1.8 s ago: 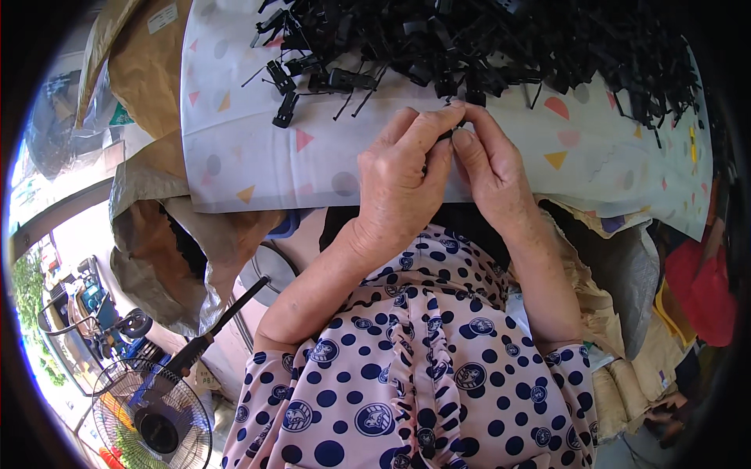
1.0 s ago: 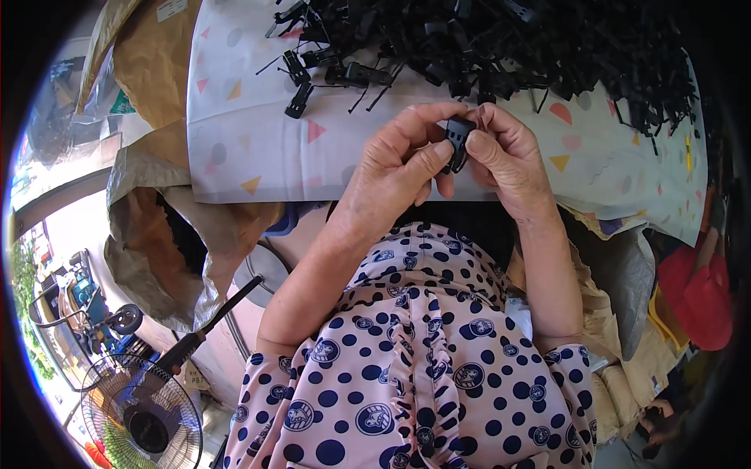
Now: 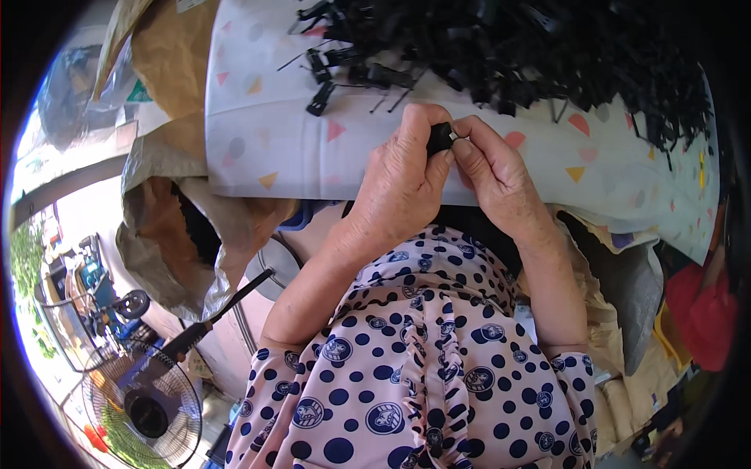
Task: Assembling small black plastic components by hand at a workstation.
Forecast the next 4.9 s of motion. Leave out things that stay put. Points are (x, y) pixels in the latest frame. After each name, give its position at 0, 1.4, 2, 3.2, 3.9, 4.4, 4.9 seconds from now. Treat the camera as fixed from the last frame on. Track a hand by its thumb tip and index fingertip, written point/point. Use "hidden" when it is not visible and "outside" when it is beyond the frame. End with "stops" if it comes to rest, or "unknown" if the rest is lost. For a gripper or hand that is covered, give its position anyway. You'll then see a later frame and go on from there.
small metal trimming blade: (455, 136) (374, 88) (350, 116) (358, 105) (376, 100) (373, 120) (344, 132)
small black plastic part: (439, 138) (353, 106) (344, 113) (332, 103) (355, 126) (360, 122) (337, 138)
left hand: (443, 153)/(441, 123) (373, 135)/(347, 81) (357, 134)/(344, 94) (336, 126)/(319, 86) (365, 144)/(359, 99) (371, 138)/(361, 112) (345, 145)/(335, 130)
right hand: (452, 144)/(439, 141) (357, 101)/(353, 106) (351, 117)/(343, 107) (358, 108)/(346, 100) (359, 119)/(360, 122) (381, 120)/(371, 132) (347, 137)/(348, 135)

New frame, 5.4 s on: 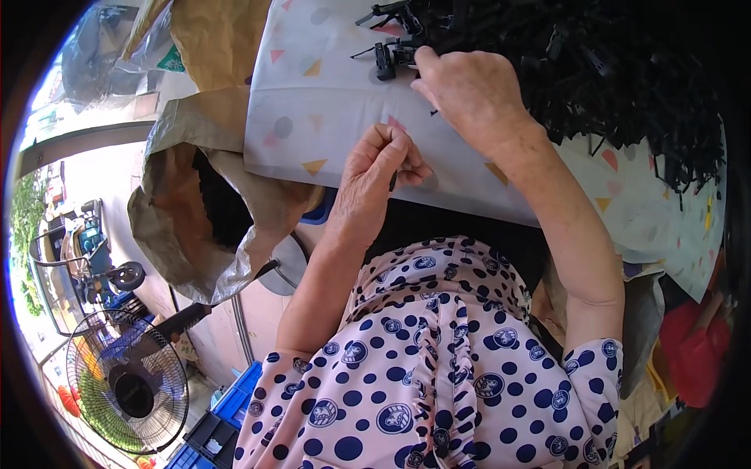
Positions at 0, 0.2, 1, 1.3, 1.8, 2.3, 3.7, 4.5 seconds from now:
small metal trimming blade: (404, 102) (404, 89) (402, 46) (395, 71) (384, 111) (392, 108) (418, 104) (416, 111)
small black plastic part: (393, 179) (391, 173) (367, 113) hidden hidden hidden hidden hidden
small black plastic part: (424, 82) (419, 83) (402, 86) (365, 80) (372, 115) (378, 110) (399, 106) (408, 115)
left hand: (396, 134)/(408, 148) (396, 142)/(406, 145) (416, 110)/(383, 47) (387, 96)/(368, 66) (393, 126)/(375, 103) (397, 122)/(379, 100) (409, 127)/(403, 86) (402, 130)/(406, 92)
right hand: (426, 85)/(438, 71) (425, 80)/(437, 71) (383, 62)/(380, 60) (389, 55)/(384, 68) (391, 115)/(389, 120) (397, 114)/(391, 109) (421, 95)/(403, 99) (420, 111)/(401, 101)

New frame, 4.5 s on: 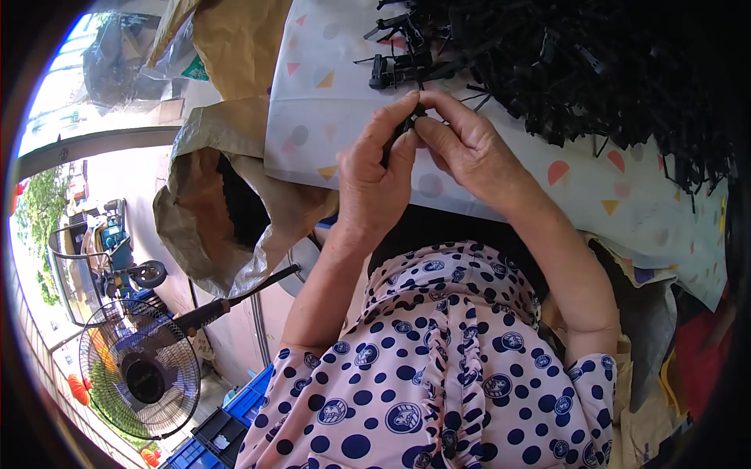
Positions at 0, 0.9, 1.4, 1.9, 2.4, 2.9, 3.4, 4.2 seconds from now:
small metal trimming blade: (417, 117) hidden hidden (426, 170) (416, 163) (430, 147) (478, 131) (443, 143)
small black plastic part: hidden (426, 177) (428, 208) (410, 165) (407, 163) (415, 152) (416, 143) (421, 160)
left hand: (405, 135)/(407, 99) (403, 158)/(419, 148) (421, 196)/(445, 170) (428, 182)/(415, 149) (418, 181)/(408, 156) (417, 158)/(415, 137) (405, 139)/(416, 105) (424, 176)/(432, 139)
right hand: (420, 116)/(403, 108) (450, 182)/(444, 155) (457, 195)/(428, 174) (437, 172)/(430, 169) (420, 165)/(420, 173) (438, 149)/(434, 150) (457, 142)/(456, 148) (423, 162)/(418, 157)

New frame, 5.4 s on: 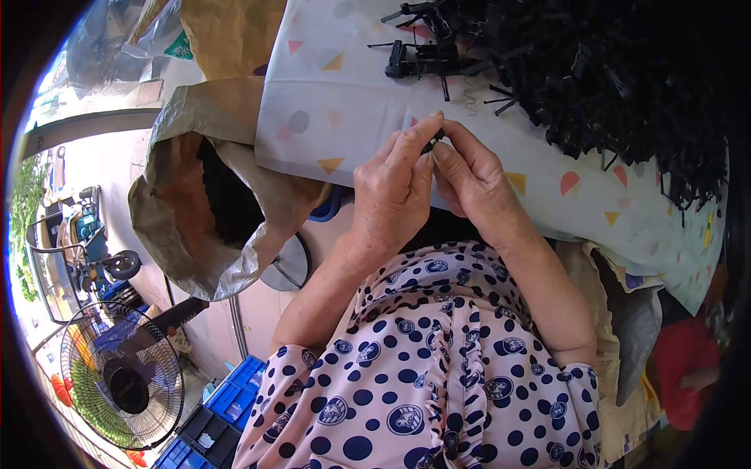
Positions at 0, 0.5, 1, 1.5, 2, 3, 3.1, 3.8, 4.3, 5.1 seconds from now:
small metal trimming blade: (435, 141) (463, 107) (487, 78) (508, 88) (532, 102) (469, 252) (469, 254) (471, 247) (500, 254) (453, 248)
small black plastic part: (432, 142) (385, 170) (393, 138) (408, 130) (415, 162) hidden hidden hidden hidden hidden
small black plastic part: hidden hidden (432, 91) (428, 87) (430, 80) (455, 248) (454, 251) (438, 237) (466, 275) (444, 247)
small black plastic part: hidden hidden (458, 81) (468, 84) (478, 90) (479, 100) stops
left hand: (426, 153)/(432, 117) (370, 140)/(385, 141) (409, 123)/(401, 93) (436, 113)/(417, 80) (425, 94)/(417, 68) (463, 257)/(457, 239) (462, 258)/(456, 241) (447, 251)/(443, 218) (458, 283)/(488, 245) (444, 261)/(455, 227)
right hand: (438, 144)/(423, 132) (447, 93)/(460, 90) (474, 83)/(485, 108) (486, 90)/(497, 110) (507, 107)/(514, 126) (477, 260)/(469, 251) (475, 261)/(468, 252) (486, 248)/(475, 223) (482, 276)/(467, 239) (459, 257)/(438, 233)

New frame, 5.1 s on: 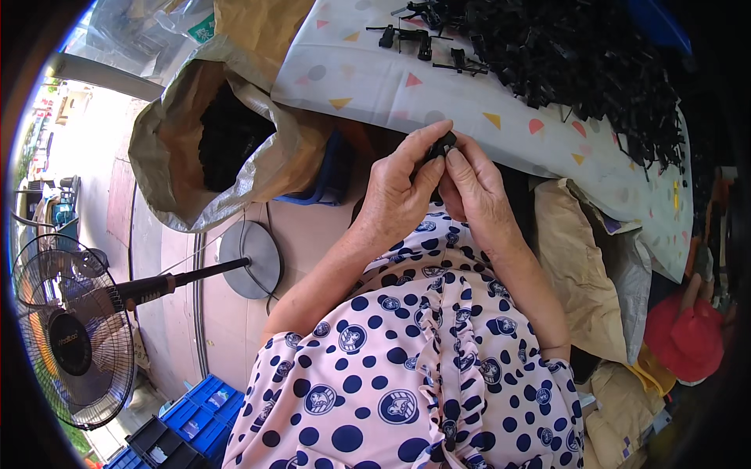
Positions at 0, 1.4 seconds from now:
small metal trimming blade: (447, 148) (411, 135)
small black plastic part: (440, 147) (407, 136)
left hand: (440, 164)/(449, 126) (408, 151)/(410, 114)
right hand: (454, 149)/(433, 140) (412, 137)/(398, 134)

